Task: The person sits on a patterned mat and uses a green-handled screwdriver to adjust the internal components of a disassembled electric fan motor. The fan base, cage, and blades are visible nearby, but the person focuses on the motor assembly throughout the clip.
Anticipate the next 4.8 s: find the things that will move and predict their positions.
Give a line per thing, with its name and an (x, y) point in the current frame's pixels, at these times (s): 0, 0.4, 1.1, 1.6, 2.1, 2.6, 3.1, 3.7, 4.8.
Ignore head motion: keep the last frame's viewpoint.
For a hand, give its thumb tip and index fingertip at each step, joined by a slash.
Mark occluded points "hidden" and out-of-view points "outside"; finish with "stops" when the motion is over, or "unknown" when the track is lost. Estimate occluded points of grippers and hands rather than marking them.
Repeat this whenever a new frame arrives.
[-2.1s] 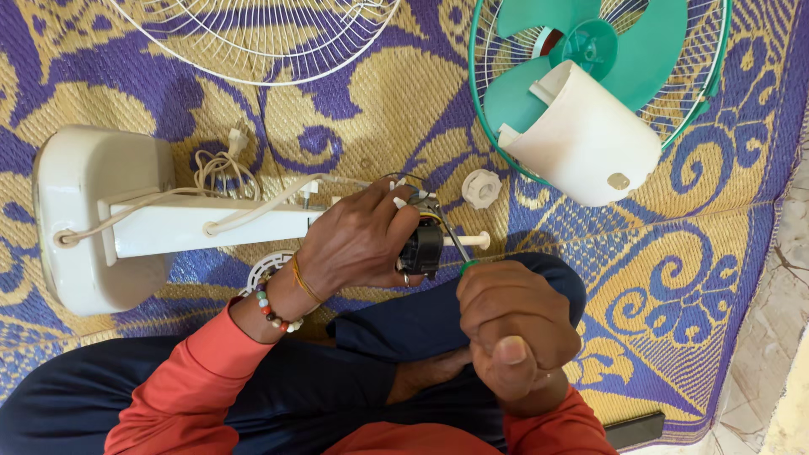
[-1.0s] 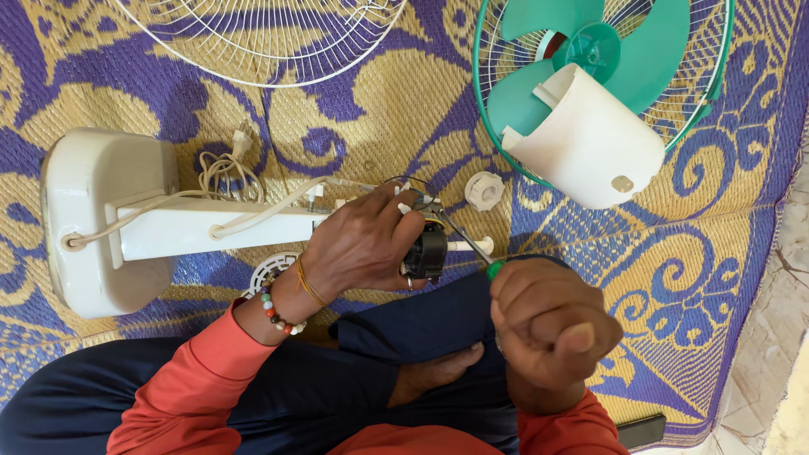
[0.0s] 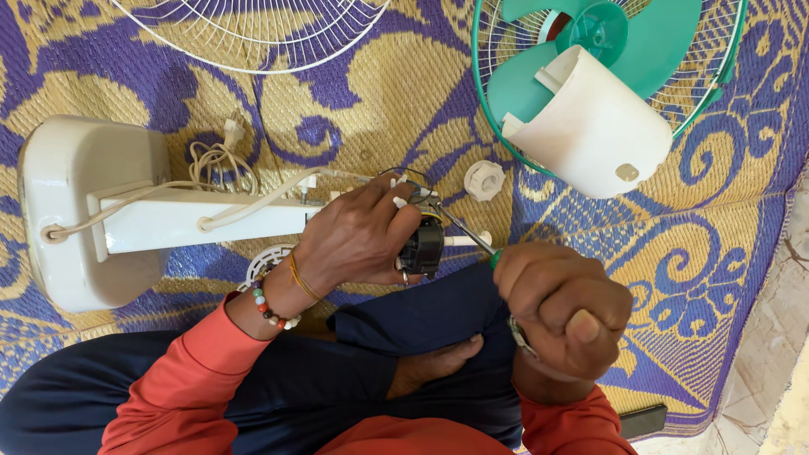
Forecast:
green-handled screwdriver: (497, 258) (540, 228) (544, 223) (540, 214) (513, 268) (502, 263) (505, 264) (503, 264) (464, 287)
right hand: (583, 325)/(554, 331) (658, 282)/(595, 277) (740, 234)/(635, 241) (741, 281)/(610, 265) (703, 383)/(579, 352) (674, 372)/(561, 349) (669, 370)/(562, 349) (664, 376)/(561, 351) (471, 412)/(493, 379)

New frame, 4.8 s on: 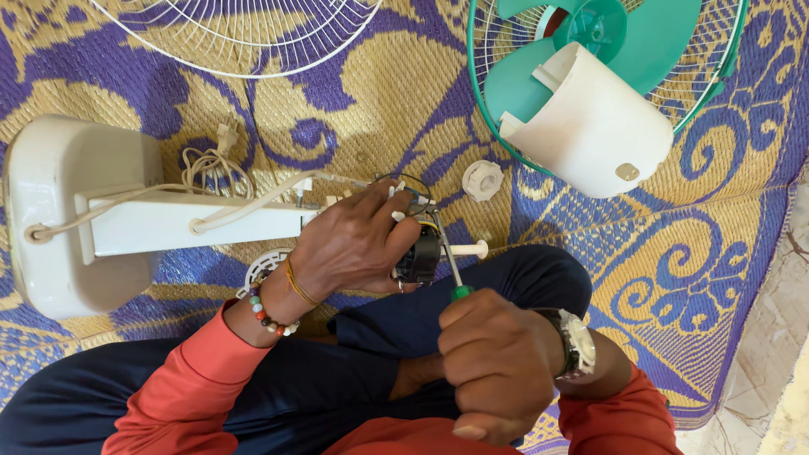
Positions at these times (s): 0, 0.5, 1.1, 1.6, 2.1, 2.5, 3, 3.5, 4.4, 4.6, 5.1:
green-handled screwdriver: (460, 293) (557, 228) (481, 240) (492, 176) (503, 212) (510, 197) (516, 193) (523, 176) (512, 165) (507, 165) (519, 196)
white fan stand with exposed motor: (217, 221) (220, 227) (220, 232) (212, 190) (217, 196) (213, 160) (214, 181) (220, 179) (222, 165) (217, 158) (230, 146)
left hand: (412, 287)/(395, 228) (408, 280)/(397, 227) (418, 278)/(408, 238) (426, 259)/(414, 204) (423, 255)/(423, 182) (292, 216)/(269, 192) (199, 185)/(217, 149) (219, 189)/(225, 157) (309, 178)/(291, 143) (360, 185)/(317, 124) (368, 187)/(329, 126)
right hand: (468, 423)/(491, 387) (694, 293)/(612, 304) (493, 212)/(494, 220) (470, 175)/(474, 157) (478, 199)/(478, 177) (484, 184)/(485, 163) (496, 178)/(486, 163) (502, 161)/(497, 145) (494, 143)/(485, 123) (486, 144)/(476, 127) (544, 170)/(551, 134)

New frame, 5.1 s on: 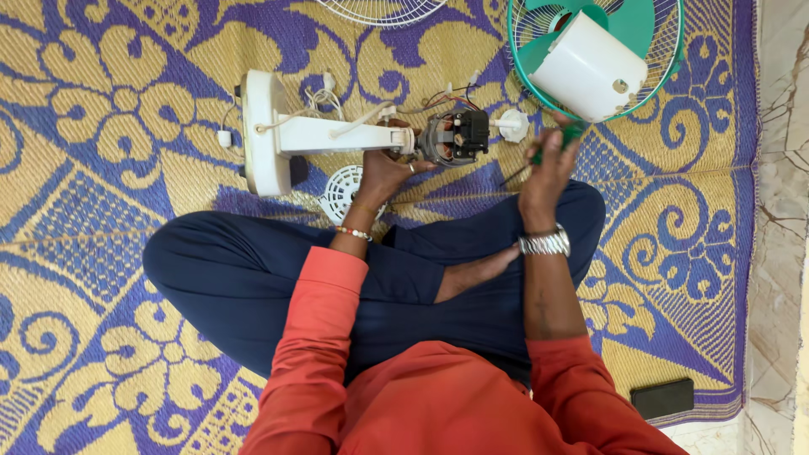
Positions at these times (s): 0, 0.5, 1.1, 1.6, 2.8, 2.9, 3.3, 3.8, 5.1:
green-handled screwdriver: (538, 157) (548, 140) (485, 102) (476, 93) (465, 89) (467, 87) (469, 91) (474, 94) (465, 97)
left hand: (433, 167)/(410, 127) (429, 157)/(409, 123) (426, 144)/(422, 118) (426, 141)/(422, 116) (426, 140)/(422, 116) (427, 141)/(423, 116) (425, 141)/(420, 113) stops
right hand: (553, 130)/(553, 116) (536, 130)/(588, 106) (481, 94)/(532, 65) (472, 89)/(520, 55) (468, 88)/(493, 43) (470, 88)/(495, 43) (473, 94)/(500, 51) (476, 97)/(504, 55) (472, 100)/(493, 63)

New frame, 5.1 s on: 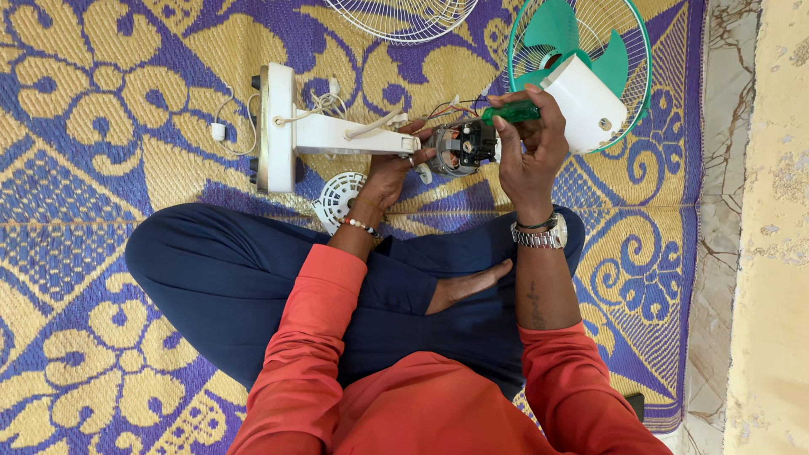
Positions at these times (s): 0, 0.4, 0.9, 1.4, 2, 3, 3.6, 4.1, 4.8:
white fan stand with exposed motor: (355, 136) (354, 138) (351, 139) (354, 140) (350, 139) (334, 149) (327, 159) stops
left hand: (433, 157)/(424, 123) (432, 157)/(423, 123) (429, 158)/(421, 126) (430, 160)/(421, 127) (426, 160)/(418, 128) (417, 164)/(408, 135) (415, 173)/(407, 145) stops
right hand: (498, 119)/(528, 87) (501, 111)/(531, 78) (514, 101)/(544, 73) (526, 94)/(542, 69) (513, 93)/(538, 74) (513, 94)/(521, 72) (515, 105)/(531, 82) (526, 114)/(525, 85) (511, 105)/(526, 84)

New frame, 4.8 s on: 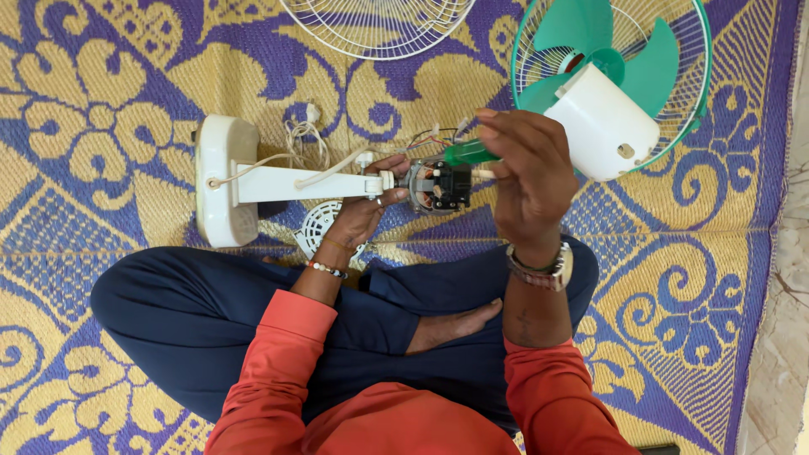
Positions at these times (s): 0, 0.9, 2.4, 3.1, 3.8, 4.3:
right hand: (473, 157)/(488, 135) (455, 162)/(468, 140) (444, 180)/(464, 150) (463, 165)/(481, 136) (483, 148)/(490, 129) (477, 158)/(489, 133)

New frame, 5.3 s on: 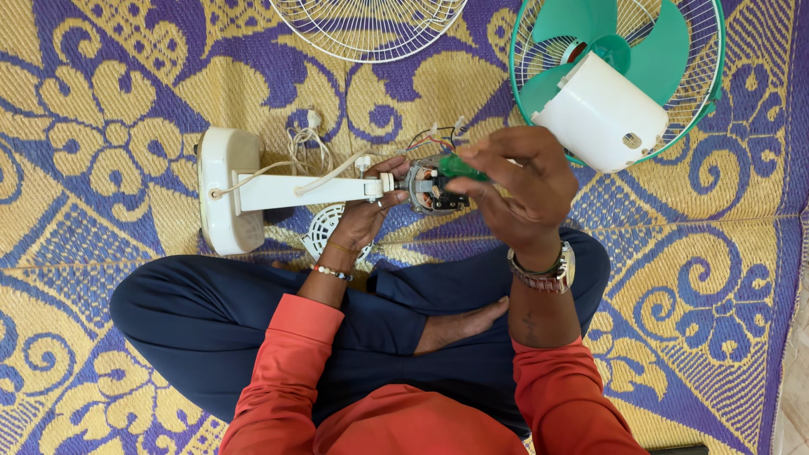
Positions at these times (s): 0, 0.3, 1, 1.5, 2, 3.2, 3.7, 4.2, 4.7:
right hand: (446, 176)/(468, 145) (452, 168)/(477, 141) (463, 168)/(475, 143) (453, 172)/(470, 145) (459, 167)/(475, 138) (469, 156)/(489, 120) (470, 156)/(490, 121) (472, 163)/(492, 128) (438, 177)/(464, 157)

